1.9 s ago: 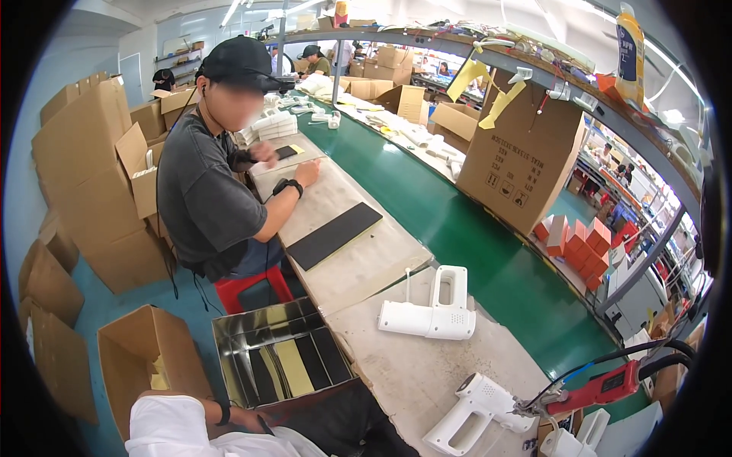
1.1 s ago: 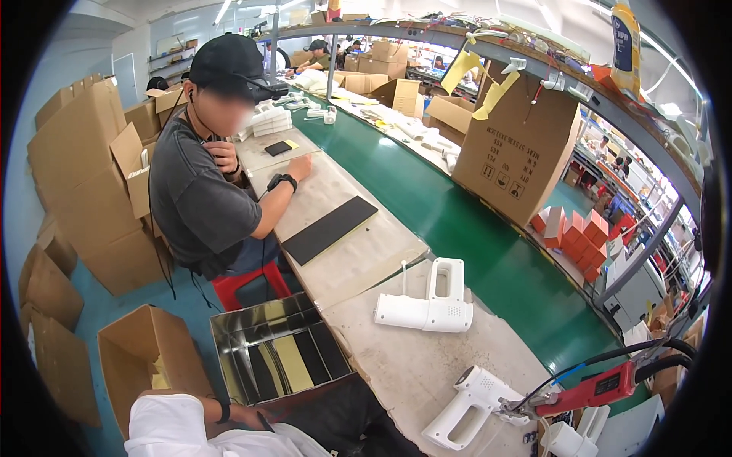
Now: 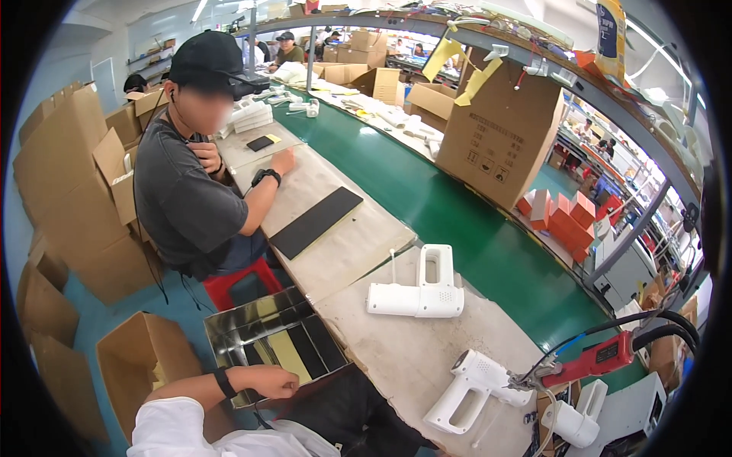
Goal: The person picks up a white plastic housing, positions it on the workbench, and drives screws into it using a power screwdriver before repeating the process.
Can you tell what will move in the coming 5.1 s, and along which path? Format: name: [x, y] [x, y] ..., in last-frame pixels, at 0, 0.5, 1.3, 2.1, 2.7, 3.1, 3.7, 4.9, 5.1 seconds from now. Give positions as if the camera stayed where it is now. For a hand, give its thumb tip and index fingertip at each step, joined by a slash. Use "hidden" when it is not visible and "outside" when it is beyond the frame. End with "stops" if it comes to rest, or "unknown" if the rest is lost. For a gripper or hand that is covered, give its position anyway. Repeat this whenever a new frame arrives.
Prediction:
white plastic housing: [477, 382] [477, 382] [477, 382] [477, 382] [477, 382] [477, 382] [485, 372] [477, 360] [479, 363]
red power screwdriver: [591, 361] [591, 361] [591, 361] [591, 361] [592, 361] [598, 400] [601, 442] [596, 425] [594, 412]
left hand: [290, 394]/[292, 391] [314, 392]/[322, 386] [320, 401]/[327, 395] [317, 403]/[324, 397] [303, 398]/[313, 393] [372, 404]/[381, 393] [457, 398]/[456, 345] [460, 382]/[454, 341] [459, 383]/[450, 342]
right hand: outside outside outside/[541, 453] [532, 447]/[565, 442] [574, 352]/[607, 341] [577, 384]/[586, 378] [581, 425]/[588, 418] [576, 402]/[582, 401] [572, 392]/[588, 387]

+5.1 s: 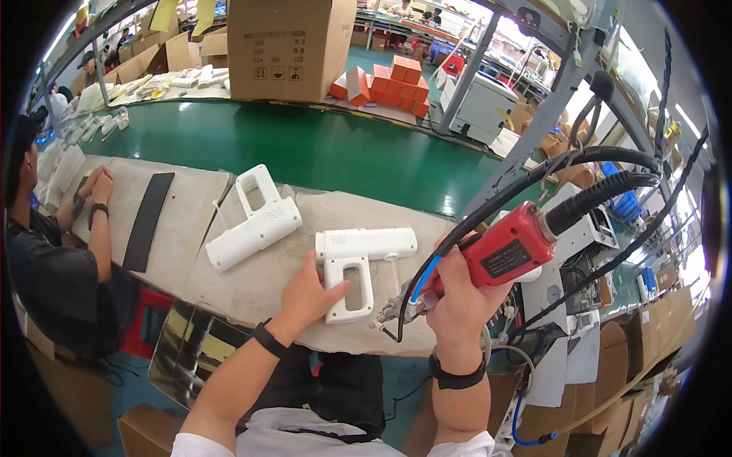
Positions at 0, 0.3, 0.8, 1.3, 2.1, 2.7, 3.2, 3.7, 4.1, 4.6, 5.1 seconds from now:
white plastic housing: [356, 255] [354, 255] [355, 254] [355, 254] [350, 248] [341, 257] [325, 368] outside hidden hidden hidden
red power screwdriver: [496, 256] [484, 247] [503, 250] [446, 260] [400, 255] [488, 221] [448, 189] [448, 189] [448, 189] [434, 169] [456, 161]
left hand: [345, 286]/[310, 253] [344, 287]/[310, 253] [348, 285]/[313, 254] [347, 286]/[312, 253] [351, 285]/[316, 255] [329, 285]/[296, 248] [262, 377]/[254, 320] [278, 360]/[285, 324] [265, 341]/[268, 313] [211, 269]/[207, 262] [223, 278]/[222, 279]
right hand: [443, 246]/[463, 230] [440, 240]/[444, 226] [451, 241]/[452, 232] [399, 249]/[412, 247] [345, 255]/[361, 237] [461, 225]/[467, 214] [360, 403]/[373, 369] outside [465, 451]/[448, 436] [430, 154]/[455, 136] [429, 153]/[426, 153]

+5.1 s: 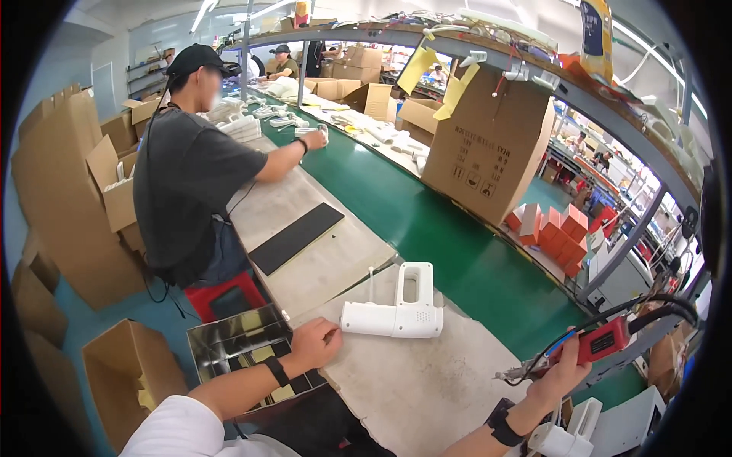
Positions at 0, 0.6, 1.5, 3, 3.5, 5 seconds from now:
red power screwdriver: [590, 346] [598, 362] [599, 368] [600, 375] stops
left hand: [339, 332]/[337, 332] [340, 332]/[337, 331] [340, 334]/[338, 333] [232, 327]/[234, 324] [202, 340]/[210, 348] [226, 283]/[252, 282]
right hand: [576, 332]/[573, 330] [594, 341]/[598, 336] [592, 344]/[591, 346] [590, 352]/[597, 350] [592, 356]/[593, 360] [593, 359]/[597, 355]

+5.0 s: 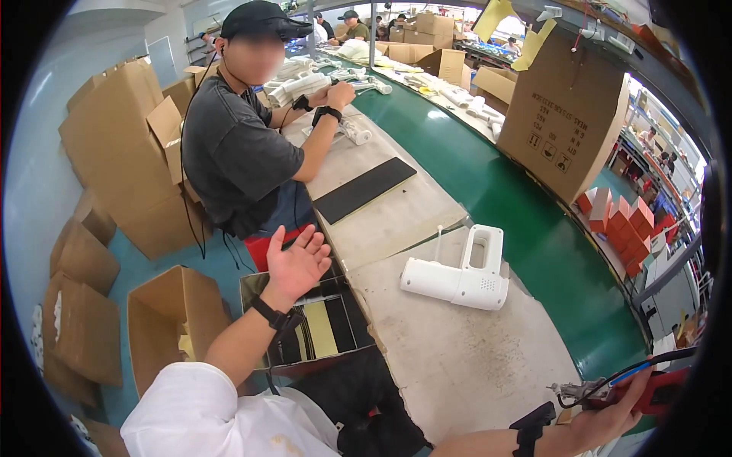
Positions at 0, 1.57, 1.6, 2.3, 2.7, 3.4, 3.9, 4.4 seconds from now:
white plastic housing: [462, 280] [462, 280] [462, 280] [462, 280] [462, 280] [462, 280] [481, 313] [478, 331]
red power screwdriver: [646, 394] [643, 389] [643, 389] [645, 392] [646, 391] [644, 391] [645, 393] [632, 430]
left hand: [284, 228]/[312, 228] [251, 400]/[257, 399] [251, 398]/[258, 398] [254, 404]/[259, 408] [253, 396]/[259, 399] [378, 306]/[387, 279] [417, 371]/[435, 340] [469, 380]/[499, 357]
right hand: [646, 368]/[648, 366] [642, 364]/[644, 355] [642, 365]/[644, 355] [643, 367]/[647, 358] [642, 366]/[645, 357] [643, 363]/[646, 354] [641, 363]/[647, 362] [629, 399]/[634, 398]

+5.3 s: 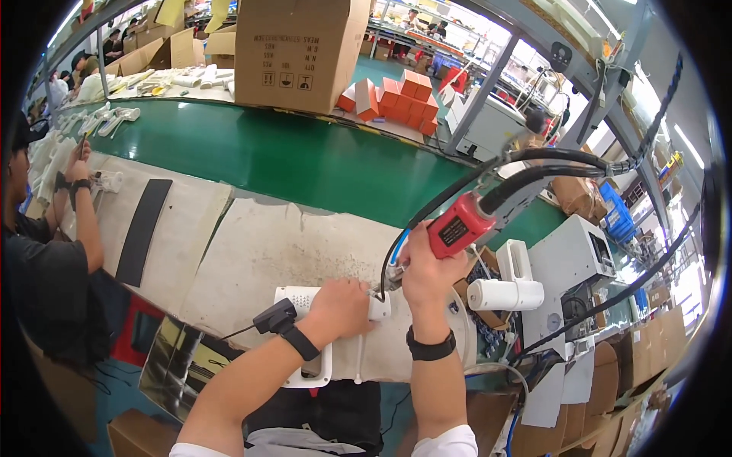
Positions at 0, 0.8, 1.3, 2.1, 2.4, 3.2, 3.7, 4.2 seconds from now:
white plastic housing: [324, 314] [325, 302] [325, 302] [353, 312] [353, 312] [363, 300] [368, 303] [367, 305]
red power screwdriver: [451, 232] [514, 254] [491, 247] [481, 227] [448, 217] [448, 249] [510, 241] [416, 197]
left hand: [370, 324]/[356, 298] [370, 304]/[360, 282] [370, 304]/[359, 282] [359, 335]/[342, 293] [359, 336]/[341, 287] [364, 316]/[349, 280] [349, 329]/[322, 278] [354, 328]/[326, 280]
right hand: [418, 226]/[419, 228] [484, 231]/[480, 232] [457, 231]/[454, 234] [439, 212]/[441, 215] [411, 205]/[408, 209] [409, 243]/[412, 243] [454, 219]/[454, 215] [379, 192]/[375, 193]

